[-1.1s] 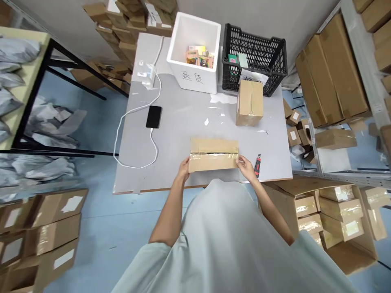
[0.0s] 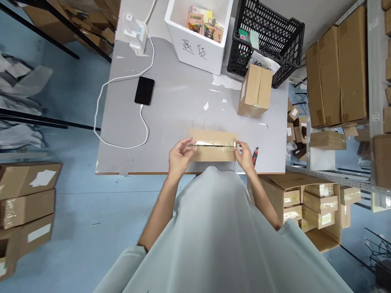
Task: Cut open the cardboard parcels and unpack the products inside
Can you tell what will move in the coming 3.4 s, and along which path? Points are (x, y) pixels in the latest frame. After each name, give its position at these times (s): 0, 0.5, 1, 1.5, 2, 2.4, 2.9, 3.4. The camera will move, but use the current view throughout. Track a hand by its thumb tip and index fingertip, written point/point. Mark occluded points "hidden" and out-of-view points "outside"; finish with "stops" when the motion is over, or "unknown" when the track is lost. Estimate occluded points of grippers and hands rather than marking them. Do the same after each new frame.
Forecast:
left hand: (197, 148)/(192, 139) (209, 151)/(202, 139) (216, 152)/(208, 139) (218, 151)/(214, 141) (214, 152)/(214, 144) (213, 154)/(216, 146) (218, 159)/(218, 153) (214, 170)/(218, 166)
right hand: (235, 148)/(234, 141) (234, 143)/(233, 135) (223, 146)/(221, 146) (217, 150)/(216, 152) (224, 135)/(223, 137) (225, 133)/(225, 128) (231, 148)/(237, 136) (233, 134)/(227, 130)

